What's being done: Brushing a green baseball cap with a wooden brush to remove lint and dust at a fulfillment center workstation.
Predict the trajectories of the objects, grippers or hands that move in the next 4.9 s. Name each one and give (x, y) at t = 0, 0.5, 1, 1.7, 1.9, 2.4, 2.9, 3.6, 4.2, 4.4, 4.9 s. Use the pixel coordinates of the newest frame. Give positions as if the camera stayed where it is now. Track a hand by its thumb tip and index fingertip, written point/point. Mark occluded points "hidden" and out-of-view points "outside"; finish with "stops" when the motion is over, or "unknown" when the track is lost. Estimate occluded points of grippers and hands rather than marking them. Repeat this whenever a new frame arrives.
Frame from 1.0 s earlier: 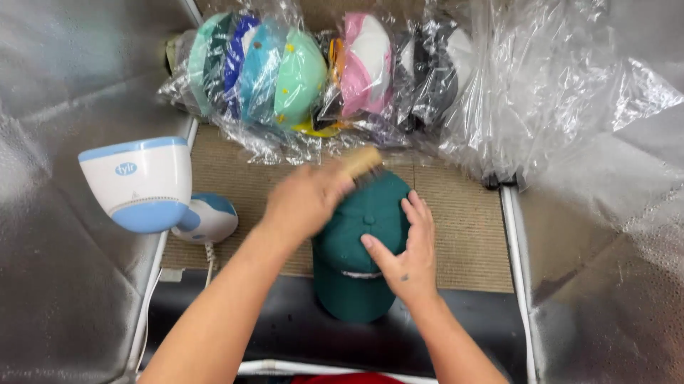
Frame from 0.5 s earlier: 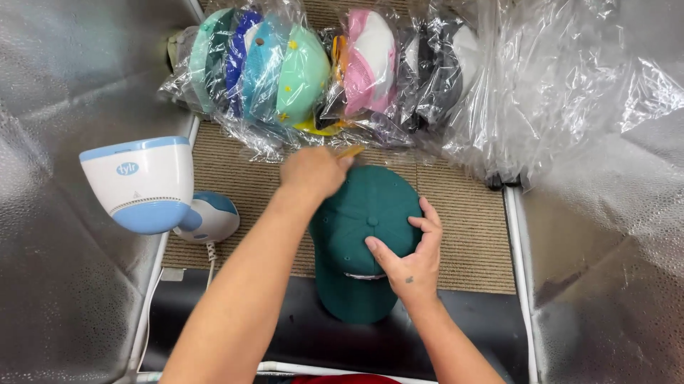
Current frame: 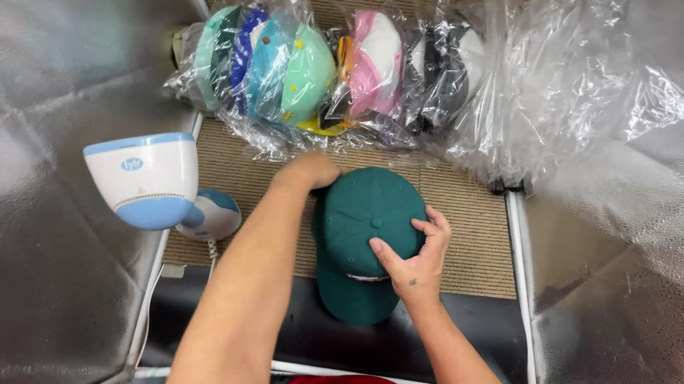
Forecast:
wooden brush: (339, 158) (334, 158) (292, 218) (379, 247) (298, 215) (315, 237) (332, 264) (343, 305) (329, 290) (366, 313) (329, 279)
left hand: (337, 166)/(326, 165) (340, 176)/(322, 156) (295, 226)/(281, 218) (377, 283)/(363, 242) (307, 237)/(283, 212) (324, 264)/(290, 229) (324, 276)/(313, 254) (320, 305)/(328, 292) (303, 286)/(310, 276) (342, 318)/(354, 300) (309, 269)/(318, 260)
right hand: (374, 244)/(416, 226) (385, 236)/(412, 225) (397, 228)/(417, 226) (373, 169)/(375, 168) stops

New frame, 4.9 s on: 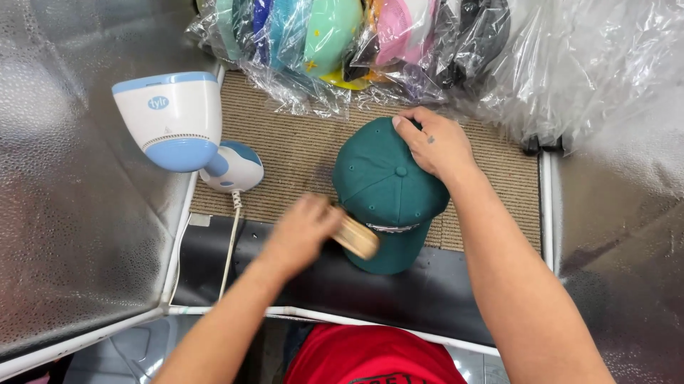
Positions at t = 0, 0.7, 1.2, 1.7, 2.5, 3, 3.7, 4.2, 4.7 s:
wooden brush: (351, 233) (326, 236) (362, 275) (441, 241) (464, 233) (440, 237) (438, 217) (433, 233) (452, 155)
left hand: (331, 222)/(340, 214) (298, 248)/(311, 217) (370, 183)/(368, 146) (419, 144)/(410, 125) (418, 143)/(410, 123) (417, 144)/(410, 122) (417, 145)/(412, 123) (414, 144)/(409, 122) (387, 126)/(389, 111)
right hand: (398, 119)/(402, 118) (406, 131)/(414, 131) (370, 296)/(367, 284) (442, 260)/(445, 248) (466, 247)/(473, 235) (446, 242)/(449, 238) (443, 226)/(452, 210) (426, 240)/(440, 221) (447, 192)/(463, 162)

